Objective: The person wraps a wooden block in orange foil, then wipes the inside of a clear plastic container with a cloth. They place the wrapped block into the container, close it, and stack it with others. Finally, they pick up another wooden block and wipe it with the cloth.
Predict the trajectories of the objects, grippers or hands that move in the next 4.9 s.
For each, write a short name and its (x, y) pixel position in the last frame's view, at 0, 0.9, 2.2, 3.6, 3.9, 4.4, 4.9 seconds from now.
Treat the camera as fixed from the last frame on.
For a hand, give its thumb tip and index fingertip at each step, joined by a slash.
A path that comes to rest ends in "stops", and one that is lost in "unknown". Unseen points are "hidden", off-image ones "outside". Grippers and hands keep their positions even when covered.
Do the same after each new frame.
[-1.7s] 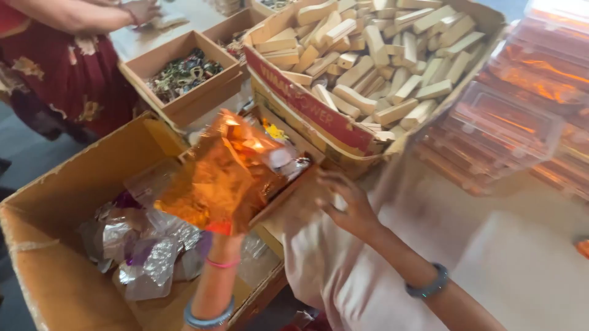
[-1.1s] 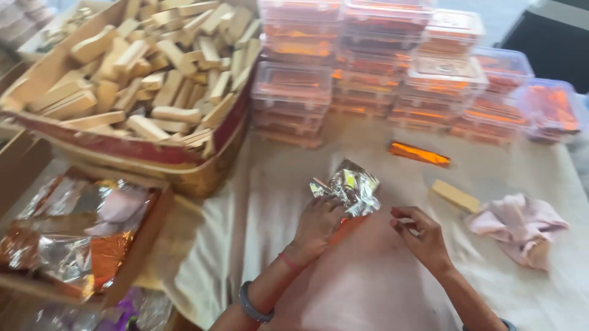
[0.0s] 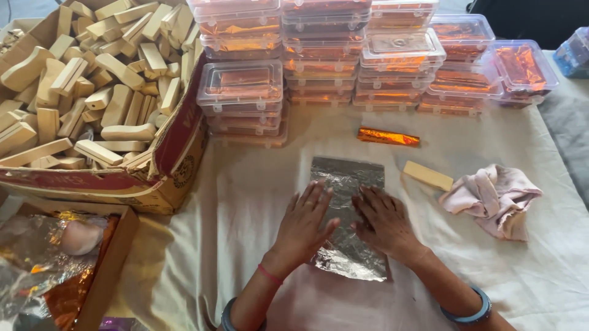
wooden block: (428, 177) (420, 174) (351, 188) (352, 187) (350, 194) hidden hidden
left hand: (340, 227)/(328, 189) (372, 242)/(365, 205) (376, 261)/(376, 218) (374, 260)/(375, 220) (374, 260)/(375, 220) (349, 212)/(350, 191) (343, 219)/(343, 200)
right hand: (354, 226)/(356, 196) (421, 183)/(426, 168) (361, 192)/(359, 178) (364, 179)/(363, 171) (367, 193)/(364, 187) (367, 208)/(367, 197) (370, 195)/(371, 184)

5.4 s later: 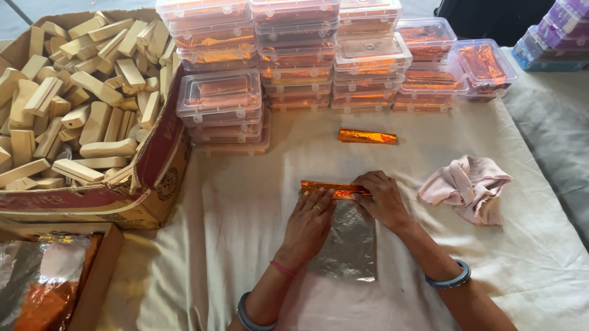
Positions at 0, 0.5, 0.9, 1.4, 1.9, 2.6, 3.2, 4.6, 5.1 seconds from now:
orange and silver foil sheet: (341, 225) (341, 208) (342, 209) (341, 207) (338, 201) (335, 204) (337, 204) (336, 204) (340, 200)
left hand: (329, 218)/(334, 200) (335, 225)/(339, 202) (336, 224)/(332, 192) (341, 229)/(349, 203) (369, 262)/(367, 226) (370, 266)/(369, 226) (371, 267)/(369, 227) (373, 270)/(375, 230) (374, 273)/(376, 234)

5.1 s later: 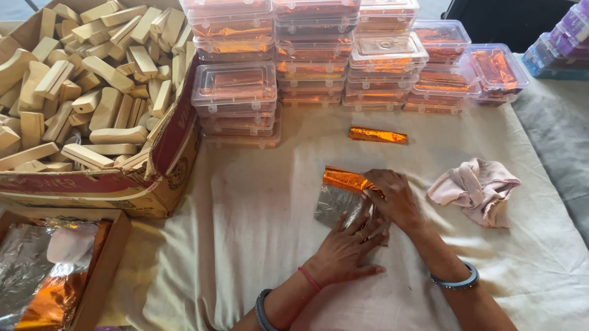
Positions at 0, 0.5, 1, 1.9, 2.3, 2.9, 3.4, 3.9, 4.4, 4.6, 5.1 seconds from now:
orange and silver foil sheet: (350, 198) (351, 198) (354, 195) (351, 193) (349, 195) (349, 190) (350, 191) (358, 185) (374, 157) (373, 147) (375, 144)
left hand: (381, 272)/(385, 233) (382, 272)/(384, 235) (388, 280)/(392, 240) stops
right hand: (366, 193)/(364, 176) (374, 189)/(375, 176) (373, 190)/(377, 183) (367, 197)/(370, 184) (368, 195)/(368, 190) (367, 196)/(364, 186) (362, 202)/(363, 183) (373, 195)/(373, 181) (386, 165)/(383, 155) (385, 155)/(384, 143) (396, 156)/(401, 140)

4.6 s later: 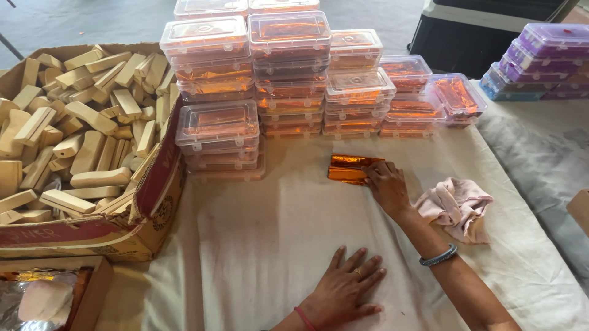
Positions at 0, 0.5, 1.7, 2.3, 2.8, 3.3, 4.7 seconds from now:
orange and silver foil sheet: (352, 175) (354, 171) (364, 168) stops
left hand: (381, 310)/(382, 269) (381, 309)/(383, 268) outside outside outside (50, 318)/(39, 305) outside
right hand: (366, 180)/(364, 169) (376, 181)/(378, 165) (355, 288)/(333, 270) (346, 251)/(339, 232) (346, 252)/(338, 235) (348, 257)/(338, 238) (345, 225)/(339, 213)

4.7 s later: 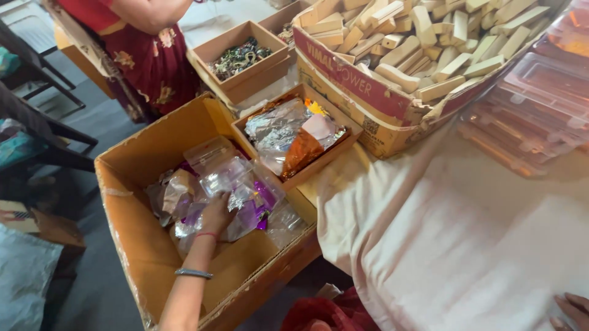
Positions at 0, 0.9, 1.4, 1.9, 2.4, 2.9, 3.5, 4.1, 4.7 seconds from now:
clear plastic hinged container: (216, 167) (222, 176) (215, 171) (262, 175) outside outside outside outside outside
left hand: (239, 211)/(233, 195) (231, 199)/(208, 193) (207, 187)/(178, 205) (255, 228)/(260, 230) (524, 251)/(518, 273) (562, 302)/(551, 314) outside/(588, 269) outside outside
right hand: (549, 313)/(556, 296) (556, 317)/(562, 302) (567, 330)/(570, 307) outside/(569, 312) outside outside outside outside outside

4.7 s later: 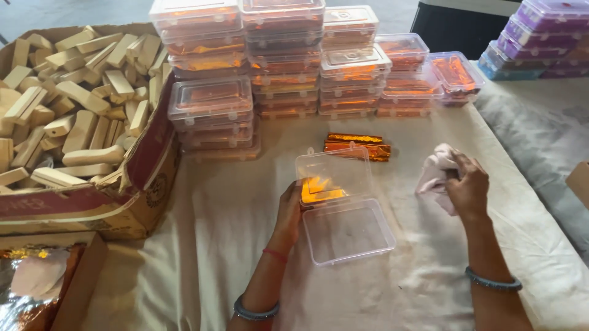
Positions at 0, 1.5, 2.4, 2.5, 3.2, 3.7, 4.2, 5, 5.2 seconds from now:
clear plastic hinged container: (342, 205) (327, 197) (315, 183) (309, 180) (314, 178) (316, 181) (315, 174) (318, 182) (316, 181)
pale pink cloth: (440, 175) (347, 171) (298, 225) (300, 215) (300, 226) (330, 206) (312, 209) (306, 227) (303, 236)
left hand: (297, 181)/(312, 179) (288, 178)/(300, 172) (281, 179)/(291, 175) (274, 179)/(285, 176) (277, 185)/(285, 177) (283, 187)/(286, 178) (284, 188)/(287, 180) (286, 191)/(287, 177) (282, 189)/(285, 177)
right hand: (445, 172)/(445, 155) (350, 183)/(337, 163) (304, 240)/(290, 217) (306, 232)/(290, 212) (309, 232)/(292, 214) (335, 214)/(330, 204) (319, 211)/(307, 190) (302, 236)/(305, 211) (303, 243)/(298, 225)

